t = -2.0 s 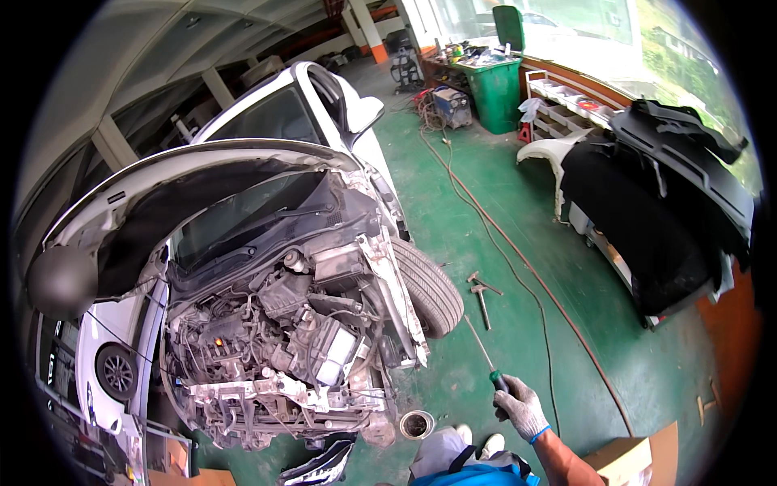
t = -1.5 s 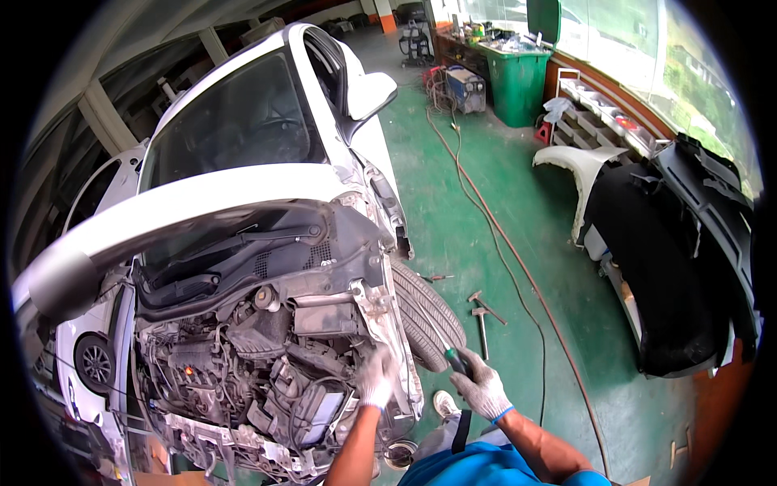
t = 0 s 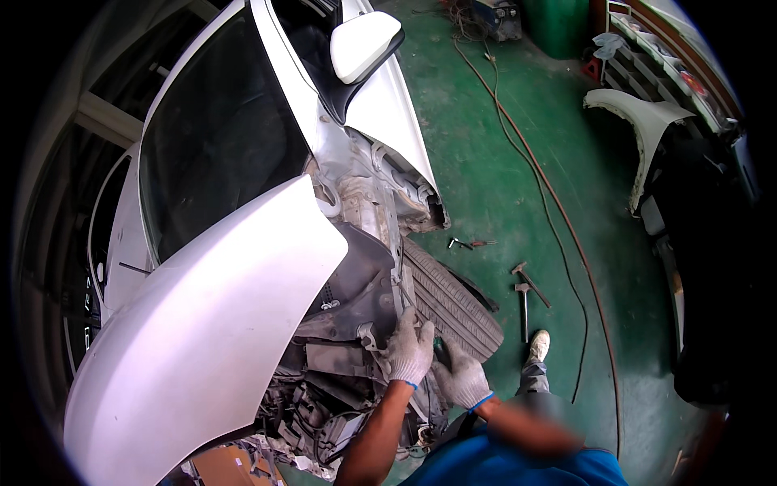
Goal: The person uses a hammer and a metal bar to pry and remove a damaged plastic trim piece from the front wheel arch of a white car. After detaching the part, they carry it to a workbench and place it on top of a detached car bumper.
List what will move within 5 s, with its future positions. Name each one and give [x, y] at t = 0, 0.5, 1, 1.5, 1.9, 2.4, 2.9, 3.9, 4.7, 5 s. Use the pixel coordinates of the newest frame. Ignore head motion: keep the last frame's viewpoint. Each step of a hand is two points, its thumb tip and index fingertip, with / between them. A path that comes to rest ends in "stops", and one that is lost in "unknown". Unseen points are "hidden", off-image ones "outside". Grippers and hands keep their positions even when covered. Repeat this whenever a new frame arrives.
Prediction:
green-handled long screwdriver: [436, 345] [432, 338] [426, 338] [431, 342] [429, 334] [441, 331] [422, 340] [422, 329] [431, 334] [435, 335]
left hand: [425, 322]/[416, 316] [424, 306]/[432, 312] [419, 301]/[424, 306] [411, 297]/[411, 307] [418, 293]/[425, 293] [434, 295]/[440, 300] [413, 297]/[418, 305] [419, 291]/[423, 301] [419, 284]/[426, 293] [421, 281]/[426, 282]
right hand: [434, 364]/[446, 335] [442, 356]/[434, 342] [423, 356]/[428, 348] [426, 365]/[442, 343] [433, 362]/[431, 355] [447, 365]/[451, 351] [418, 360]/[418, 357] [419, 347]/[420, 353] [436, 366]/[444, 322] [446, 346]/[447, 297]

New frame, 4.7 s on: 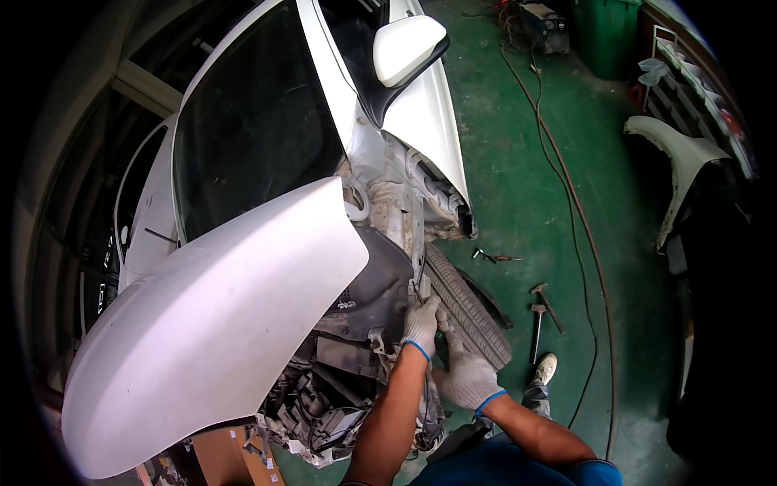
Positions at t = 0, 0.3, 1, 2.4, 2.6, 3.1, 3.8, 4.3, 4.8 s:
green-handled long screwdriver: [439, 346] [442, 349] hidden [461, 284] [463, 307] [515, 367] [585, 308] [564, 285] [562, 287]
small sledgehammer with steel pipe handle: [537, 332] [537, 332] [537, 332] [537, 332] [537, 332] [537, 332] [537, 332] [536, 330] [528, 301]
rusty cross-peen body hammer: [549, 307] [549, 307] [549, 307] [549, 307] [549, 307] [549, 307] [549, 307] [549, 307] [553, 288]
left hand: [436, 296]/[441, 305] [437, 293]/[443, 295] [438, 292]/[446, 294] [442, 276]/[454, 276] [446, 286]/[455, 290] [500, 362]/[499, 363] [537, 367]/[531, 368] [541, 329]/[538, 327] [536, 305]/[528, 306]
right hand: [438, 378]/[454, 336] [450, 361]/[459, 313] [457, 368]/[467, 332] [497, 299]/[496, 287] [490, 332]/[489, 318] [517, 386]/[517, 384] [591, 318]/[594, 323] [563, 302]/[568, 292] [561, 291]/[565, 289]

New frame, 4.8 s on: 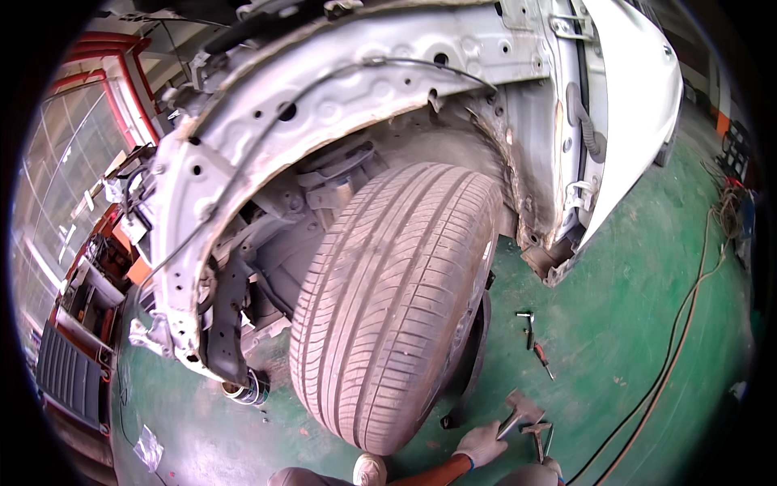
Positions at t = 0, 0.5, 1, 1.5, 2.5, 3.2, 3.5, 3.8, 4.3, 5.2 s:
small sledgehammer with steel pipe handle: [504, 428] [499, 346] [442, 211] [452, 189] [472, 158] [473, 162] [474, 163] [476, 157] [464, 168] [484, 158]
rusty cross-peen body hammer: [539, 452] [546, 453] [662, 342] [570, 36] outside [477, 4] outside outside outside outside
left hand: [502, 444]/[495, 432] [529, 274]/[524, 286] [385, 66]/[410, 92] [382, 42]/[404, 59] [404, 26]/[423, 47] [398, 32]/[414, 43] [401, 32]/[416, 43] [400, 22]/[420, 41] [396, 29]/[418, 49] [395, 21]/[415, 34]
right hand: [535, 463]/[540, 466] [534, 452]/[537, 453] [635, 339]/[633, 330] [587, 71]/[569, 32] outside outside outside outside outside outside

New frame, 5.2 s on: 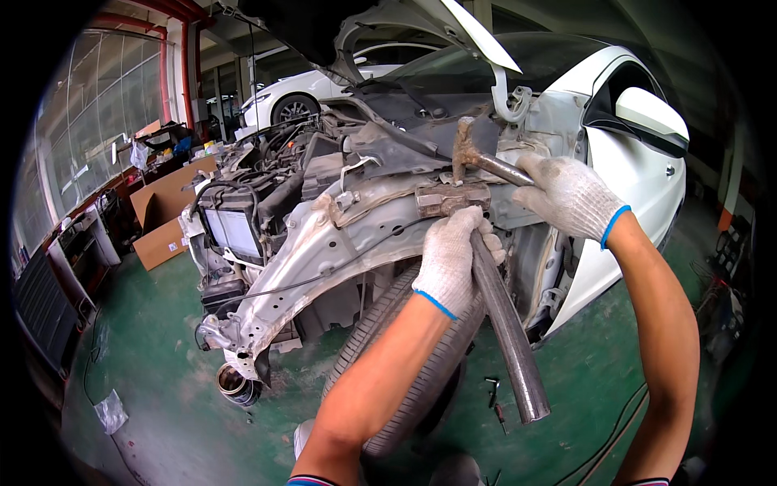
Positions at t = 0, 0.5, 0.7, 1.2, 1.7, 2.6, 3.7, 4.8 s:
small sledgehammer with steel pipe handle: [492, 286] [514, 279] [500, 271] [518, 290] [519, 311] [531, 304] [531, 309] [479, 361]
rusty cross-peen body hammer: [524, 180] [576, 214] [569, 228] [565, 176] [562, 187] [545, 201] [537, 175] [601, 290]
left hand: [475, 209]/[482, 219] [490, 206]/[498, 222] [498, 223]/[498, 231] [503, 220]/[499, 231] [510, 233]/[503, 242] [507, 233]/[503, 237] [511, 243]/[506, 249] [462, 282]/[456, 290]
right hand: [523, 194]/[532, 178] [563, 226]/[575, 216] [559, 241]/[565, 237] [557, 188]/[555, 188] [541, 191]/[543, 187] [510, 204]/[530, 198] [516, 184]/[534, 188] [574, 278]/[584, 298]

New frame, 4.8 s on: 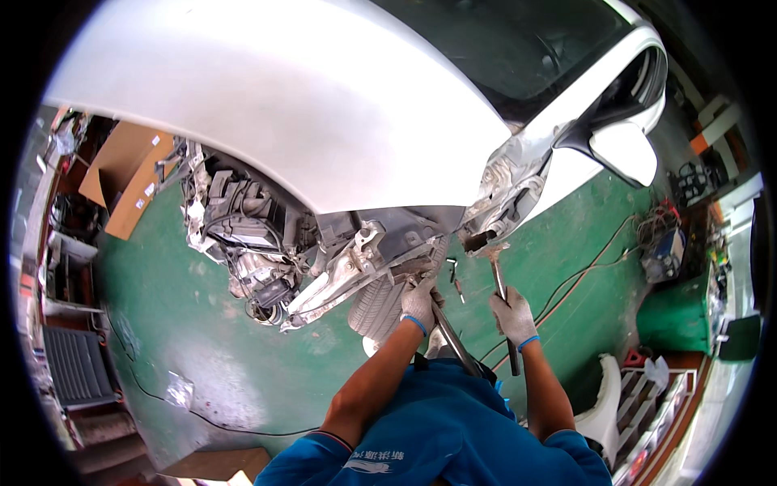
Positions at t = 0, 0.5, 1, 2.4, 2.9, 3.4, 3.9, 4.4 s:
small sledgehammer with steel pipe handle: [442, 326] [411, 323] [411, 313] [415, 308] [418, 308] [427, 305] [431, 308] [435, 302]
rusty cross-peen body hammer: [505, 306] [481, 307] [447, 303] [440, 298] [450, 296] [437, 297] [437, 293] [446, 287]
left hand: [433, 277]/[429, 279] [408, 286]/[404, 293] [416, 281]/[411, 290] [416, 276]/[413, 288] [415, 278]/[411, 289] [418, 278]/[418, 286] [418, 281]/[419, 289] [418, 275]/[427, 291]
right hand: [492, 299]/[496, 304] [477, 298]/[471, 307] [443, 294]/[440, 307] [438, 295]/[434, 308] [450, 284]/[445, 296] [439, 295]/[432, 308] [440, 293]/[432, 302] [454, 294]/[445, 295]

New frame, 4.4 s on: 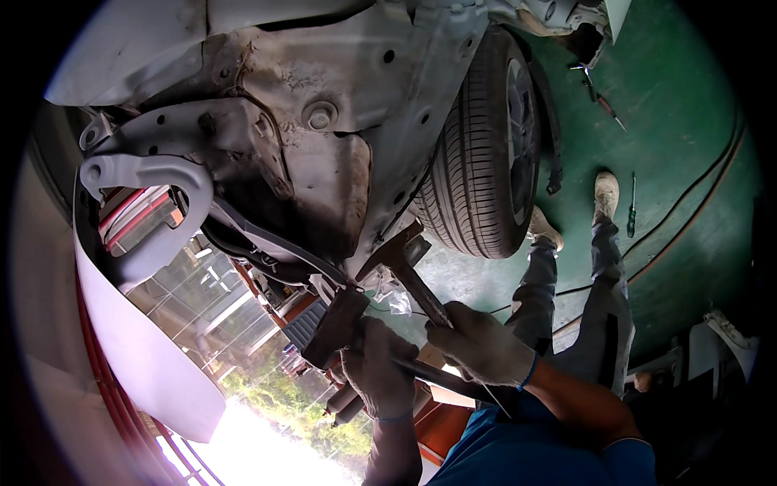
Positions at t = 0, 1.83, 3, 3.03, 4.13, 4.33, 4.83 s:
small sledgehammer with steel pipe handle: [401, 362] [391, 358] [413, 355] [415, 356] [331, 291] [328, 288] [338, 287]
rusty cross-peen body hammer: [437, 313] [453, 312] [480, 324] [479, 327] [427, 335] [447, 336] [431, 341]
left hand: [375, 321]/[388, 347] [377, 319]/[389, 337] [404, 319]/[407, 334] [405, 317]/[408, 332] [354, 297]/[350, 273] [352, 297]/[349, 272] [365, 298]/[354, 273]
right hand: [433, 343]/[438, 327] [435, 345]/[442, 336] [464, 331]/[472, 319] [461, 332]/[471, 319] [418, 328]/[410, 330] [428, 323]/[416, 326] [422, 334]/[418, 337]

